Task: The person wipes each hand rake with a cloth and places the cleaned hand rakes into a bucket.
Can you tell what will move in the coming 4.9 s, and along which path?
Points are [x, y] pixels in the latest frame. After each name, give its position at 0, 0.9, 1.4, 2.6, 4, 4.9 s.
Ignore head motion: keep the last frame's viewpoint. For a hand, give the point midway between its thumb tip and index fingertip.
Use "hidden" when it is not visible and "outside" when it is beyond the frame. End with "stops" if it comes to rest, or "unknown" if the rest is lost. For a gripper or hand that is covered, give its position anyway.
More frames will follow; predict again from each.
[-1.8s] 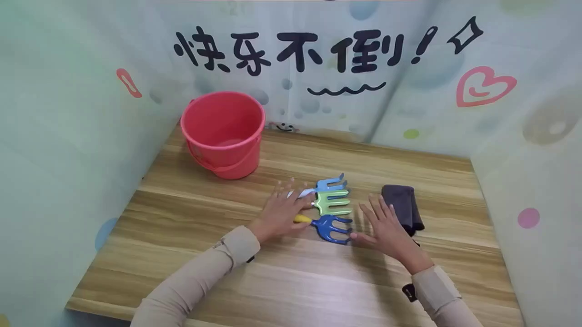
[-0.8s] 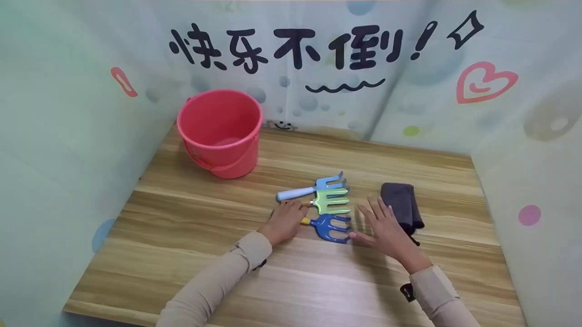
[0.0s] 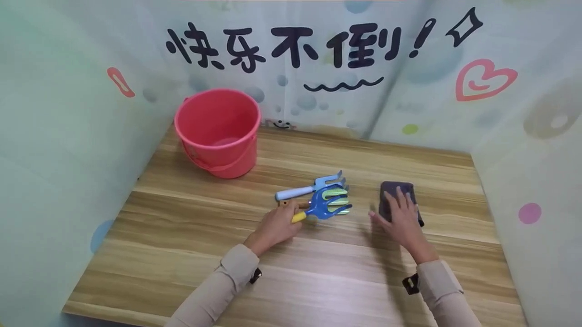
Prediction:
dark blue hand rake with yellow handle: [310, 212] [312, 207] [315, 211] [329, 218] [329, 221] [325, 215]
dark gray folded cloth: [399, 203] [397, 209] [400, 219] [344, 240] [352, 231] [348, 240]
left hand: [298, 212] [313, 206] [318, 210] [330, 219] [332, 223] [328, 220]
right hand: [376, 196] [397, 199] [401, 202] [338, 209] [362, 201] [344, 208]

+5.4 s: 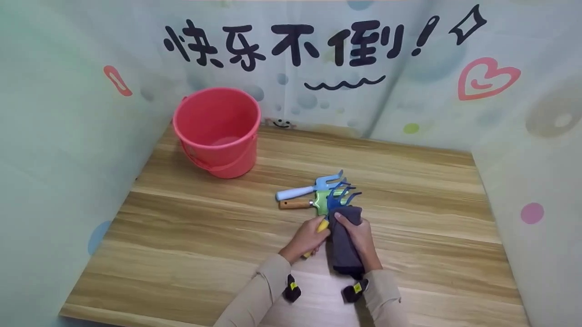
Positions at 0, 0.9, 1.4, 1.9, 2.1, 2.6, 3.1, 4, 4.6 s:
dark gray folded cloth: [346, 240] [348, 232] [350, 230] [358, 233] [351, 241] [345, 243] [346, 241] [350, 233] [355, 230]
right hand: [338, 210] [352, 201] [360, 199] [367, 204] [353, 207] [342, 209] [346, 209] [359, 203] [367, 202]

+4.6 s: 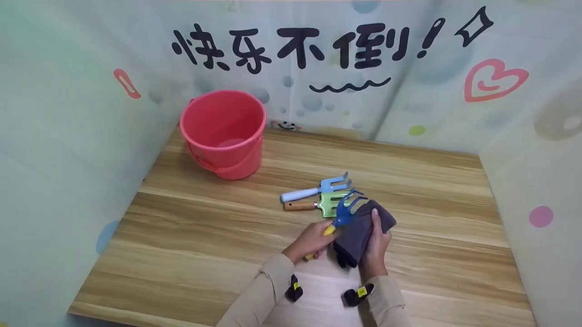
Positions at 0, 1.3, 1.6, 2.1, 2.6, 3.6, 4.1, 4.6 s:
dark gray folded cloth: [360, 233] [350, 246] [350, 242] [355, 234] [361, 232] [352, 244] [355, 242] [358, 234]
right hand: [372, 204] [347, 211] [352, 208] [363, 205] [373, 204] [350, 211] [356, 209] [365, 206]

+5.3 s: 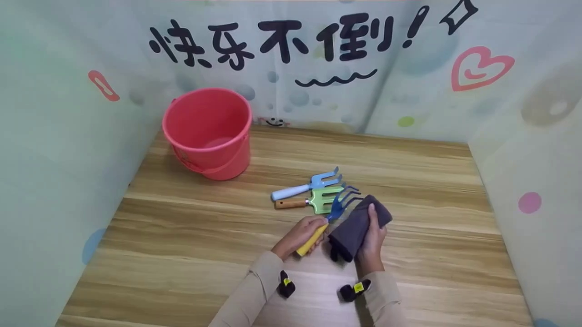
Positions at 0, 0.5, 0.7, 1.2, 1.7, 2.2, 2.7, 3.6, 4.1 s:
dark gray folded cloth: [356, 227] [348, 238] [346, 238] [350, 238] [355, 237] [356, 234] [358, 230] [339, 234] [342, 230]
right hand: [367, 200] [344, 206] [339, 206] [345, 206] [353, 204] [361, 203] [367, 200] [341, 209] [350, 207]

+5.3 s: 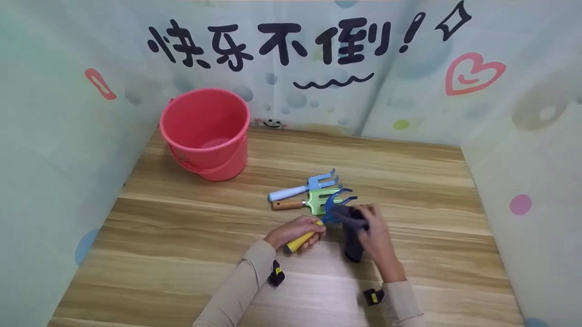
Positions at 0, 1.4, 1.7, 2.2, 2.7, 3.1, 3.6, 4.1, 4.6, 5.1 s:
dark gray folded cloth: [351, 229] [338, 221] [344, 221] [347, 222] [382, 219] [342, 236] [332, 244] [338, 240] [356, 230] [354, 230]
right hand: [358, 210] [343, 199] [352, 200] [355, 201] [395, 196] [349, 212] [335, 219] [346, 214] [366, 212] unknown

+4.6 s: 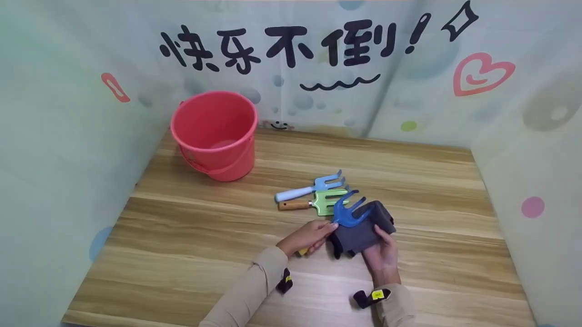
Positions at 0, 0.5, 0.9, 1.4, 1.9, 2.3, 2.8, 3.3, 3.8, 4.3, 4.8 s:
dark blue hand rake with yellow handle: [336, 223] [337, 225] [325, 214] [329, 217] [332, 218] [334, 221] [335, 224] [335, 224] [329, 216] [332, 220] [334, 222]
dark gray folded cloth: [362, 231] [360, 231] [358, 231] [343, 244] [348, 238] [362, 231] [369, 231] [371, 230] [343, 245] [346, 243] [351, 235]

